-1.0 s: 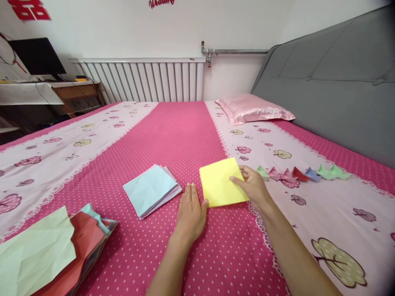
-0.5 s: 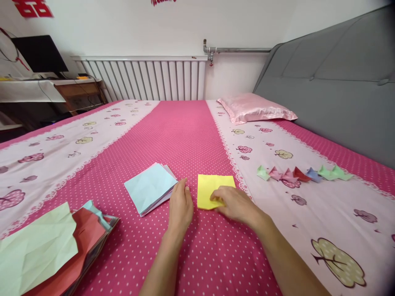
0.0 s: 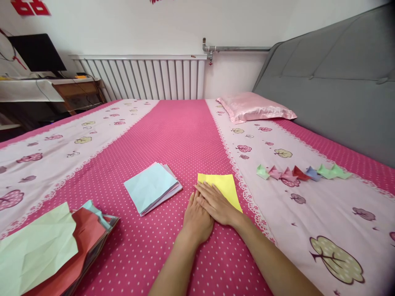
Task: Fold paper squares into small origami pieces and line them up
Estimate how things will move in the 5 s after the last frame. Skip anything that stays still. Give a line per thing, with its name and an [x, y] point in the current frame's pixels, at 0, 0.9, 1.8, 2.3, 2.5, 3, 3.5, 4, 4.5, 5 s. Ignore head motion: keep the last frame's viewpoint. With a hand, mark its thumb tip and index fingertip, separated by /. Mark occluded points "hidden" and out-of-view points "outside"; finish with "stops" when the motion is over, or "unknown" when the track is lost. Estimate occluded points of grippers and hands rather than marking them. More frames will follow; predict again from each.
yellow paper square: [221, 191] [221, 191] [222, 185] [217, 191] [213, 189] [212, 188] [207, 176] [204, 176] [200, 176] [204, 172]
left hand: [214, 210]/[213, 192] [216, 210]/[202, 191] [194, 189]/[192, 174] [210, 200]/[208, 184] [207, 198]/[205, 182] [207, 199]/[204, 182] [201, 191]/[202, 184] [196, 186]/[193, 175] [185, 181]/[175, 169] [188, 185]/[180, 167]
right hand: [199, 199]/[194, 185] [224, 178]/[226, 170] [233, 175]/[230, 163] [231, 177]/[228, 158] [234, 174]/[223, 168] [227, 186]/[220, 176] [224, 187]/[221, 181] [217, 176]/[217, 170] [214, 179]/[217, 166] [220, 175]/[217, 170]

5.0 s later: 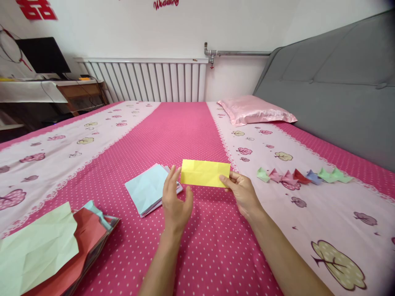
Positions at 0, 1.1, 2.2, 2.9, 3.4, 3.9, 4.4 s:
yellow paper square: [206, 173] [204, 183] [205, 190] [215, 200] [220, 202] [222, 198] [223, 198]
left hand: [190, 186]/[182, 168] [205, 193]/[203, 176] [199, 185]/[206, 184] [210, 194]/[209, 196] [213, 195]/[217, 196] [217, 200]/[215, 180] [219, 201]/[217, 185]
right hand: [221, 176]/[218, 172] [209, 187]/[210, 178] [213, 182]/[213, 185] [213, 187]/[211, 187] [215, 183]/[212, 187] [222, 176]/[218, 184] [222, 175]/[218, 181]

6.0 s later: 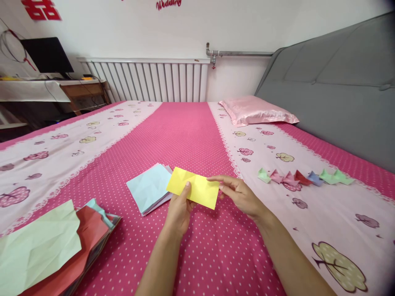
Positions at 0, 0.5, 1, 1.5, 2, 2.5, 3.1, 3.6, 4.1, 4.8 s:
yellow paper square: [194, 187] [199, 188] [197, 183] [198, 184] [196, 177] [197, 177] [204, 189] [208, 184] [205, 178] [206, 178]
left hand: [192, 183]/[191, 177] [194, 184]/[198, 179] [197, 186]/[202, 177] [211, 195]/[209, 184] [201, 186]/[202, 181] [203, 187]/[199, 178] [191, 190]/[192, 182] [194, 191]/[198, 180] [202, 189]/[201, 183] [205, 191]/[202, 182]
right hand: [220, 186]/[208, 179] [216, 198]/[204, 189] [212, 193]/[207, 190] [215, 185]/[222, 187] [212, 188]/[212, 183] [212, 192]/[210, 183] [212, 195]/[210, 169] [215, 193]/[210, 186] [215, 190]/[212, 188] [216, 184]/[222, 182]

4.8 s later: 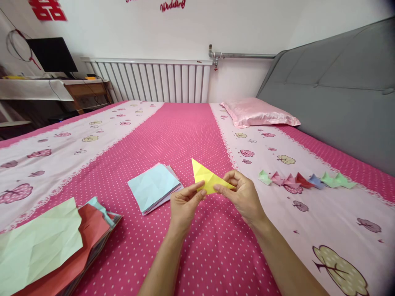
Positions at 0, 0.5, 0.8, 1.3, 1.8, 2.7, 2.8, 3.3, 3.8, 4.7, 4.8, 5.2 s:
yellow paper square: [207, 178] [208, 180] [206, 183] [204, 185] [196, 176] [220, 195] [219, 194] [220, 197] [214, 197] [214, 201] stops
left hand: [206, 192]/[203, 182] [208, 192]/[205, 187] [213, 195]/[213, 193] [212, 195]/[210, 197] [195, 183]/[194, 183] [209, 193]/[211, 197] [208, 192]/[210, 196] [210, 188]/[217, 180] [212, 191]/[212, 178] [214, 191]/[221, 188] [217, 194]/[224, 192] [226, 204]/[227, 198]
right hand: [217, 185]/[223, 183] [219, 183]/[223, 173] [210, 190]/[208, 185] [222, 181]/[217, 186] [215, 196]/[210, 190] [221, 187]/[217, 172] [217, 194]/[213, 175] [214, 190]/[212, 181] [216, 189]/[208, 181] [215, 187]/[219, 174] [217, 186]/[215, 175] [219, 182]/[217, 187]

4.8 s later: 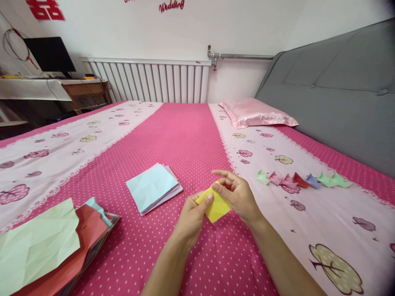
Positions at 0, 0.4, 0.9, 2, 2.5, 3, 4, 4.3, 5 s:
yellow paper square: [215, 204] [215, 201] [220, 199] [200, 194] [200, 194] [201, 194] [200, 193] [200, 192] [204, 192]
left hand: [214, 194]/[222, 192] [223, 204]/[225, 198] [224, 206]/[227, 198] [192, 188]/[195, 186] [192, 188]/[195, 187] [193, 188]/[198, 186] [192, 188]/[196, 186] [192, 188]/[196, 186] [196, 189]/[200, 187]
right hand: [214, 186]/[213, 175] [217, 182]/[215, 187] [221, 179]/[220, 183] [214, 200]/[207, 191] [212, 200]/[207, 191] [212, 199]/[206, 191] [208, 214]/[202, 190] [209, 211]/[202, 190] [214, 200]/[203, 190]

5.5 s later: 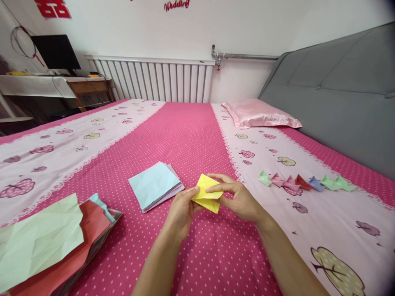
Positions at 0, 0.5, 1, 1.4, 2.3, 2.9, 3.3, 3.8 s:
yellow paper square: [208, 193] [214, 195] [212, 193] [214, 199] [209, 179] [212, 191] stops
left hand: [201, 188]/[208, 189] [215, 194]/[222, 193] [206, 187]/[215, 189] [212, 193]/[217, 202] [209, 190]/[209, 191] [199, 194]/[206, 188] [198, 196]/[206, 189] [201, 198]/[209, 189]
right hand: [213, 198]/[206, 189] [211, 195]/[209, 192] [221, 183]/[223, 174] [220, 189]/[216, 177] [219, 186]/[219, 184] [219, 186]/[216, 179] [228, 193]/[220, 179] [229, 188]/[223, 184]

